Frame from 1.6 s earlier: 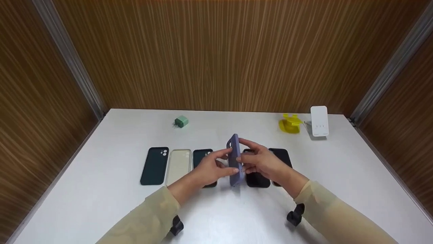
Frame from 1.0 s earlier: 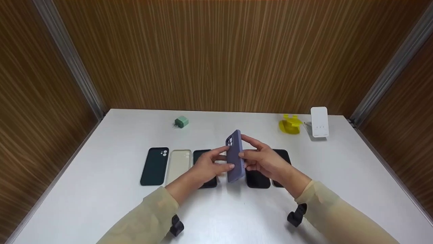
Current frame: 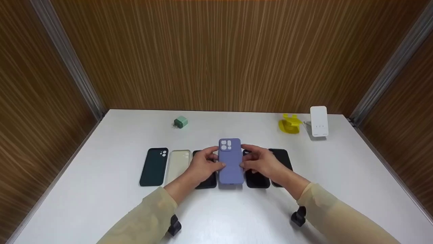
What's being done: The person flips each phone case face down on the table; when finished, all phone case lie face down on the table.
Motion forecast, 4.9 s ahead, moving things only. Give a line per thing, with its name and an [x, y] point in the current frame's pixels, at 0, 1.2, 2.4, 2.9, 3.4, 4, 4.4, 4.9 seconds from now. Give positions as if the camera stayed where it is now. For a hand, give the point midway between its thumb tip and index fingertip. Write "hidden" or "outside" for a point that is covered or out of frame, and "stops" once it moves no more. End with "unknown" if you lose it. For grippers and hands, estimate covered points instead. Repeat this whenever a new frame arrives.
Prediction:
purple phone case: [231, 161] [230, 167] [230, 169] [230, 173] stops
left hand: [226, 153] [226, 160] [226, 160] [221, 151] [201, 148] [197, 156] [199, 160] [200, 161]
right hand: [245, 153] [243, 160] [243, 162] [244, 157] [225, 153] [215, 154] [214, 158] [214, 160]

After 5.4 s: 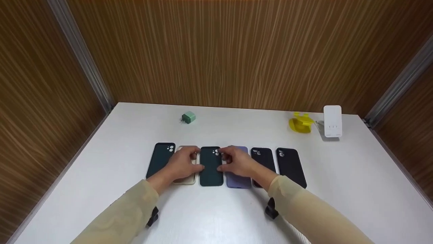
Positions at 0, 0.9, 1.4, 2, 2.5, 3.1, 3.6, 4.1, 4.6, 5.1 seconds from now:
left hand: [206, 157] [205, 153] [206, 151] [205, 152] [205, 152] [206, 151] [212, 147] [220, 150] stops
right hand: [222, 158] [221, 159] [221, 160] [220, 161] [219, 161] [219, 156] [219, 149] [221, 146] stops

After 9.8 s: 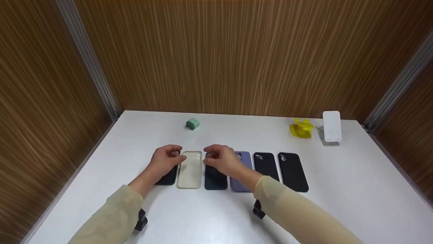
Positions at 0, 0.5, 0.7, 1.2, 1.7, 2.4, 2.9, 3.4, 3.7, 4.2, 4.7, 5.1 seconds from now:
right hand: [208, 154] [203, 161] [202, 163] [202, 165] [201, 164] [202, 164] [202, 165] [203, 164] [202, 163] [202, 164] [201, 160] [201, 152]

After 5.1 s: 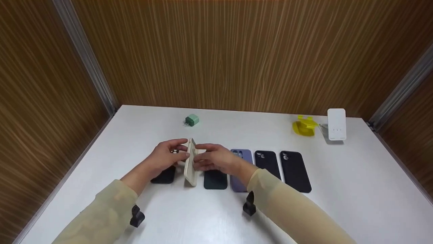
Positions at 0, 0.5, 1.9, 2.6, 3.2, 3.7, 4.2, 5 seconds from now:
cream phone case: [191, 162] [195, 162] [195, 153] [190, 157] [190, 161] [188, 164] [189, 166] [189, 168]
left hand: [193, 146] [198, 149] [195, 145] [187, 147] [186, 149] [186, 151] [186, 153] [187, 156]
right hand: [200, 150] [202, 146] [207, 139] [205, 145] [204, 151] [204, 155] stops

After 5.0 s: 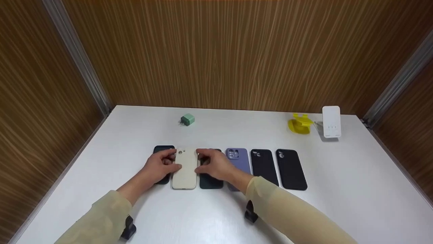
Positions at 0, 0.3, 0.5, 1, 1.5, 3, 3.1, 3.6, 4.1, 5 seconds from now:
left hand: [182, 156] [183, 156] [183, 156] [181, 153] [162, 147] [158, 155] [158, 155] [157, 155] [157, 151] [161, 147]
right hand: [199, 158] [200, 158] [199, 158] [199, 157] [188, 152] [172, 165] stops

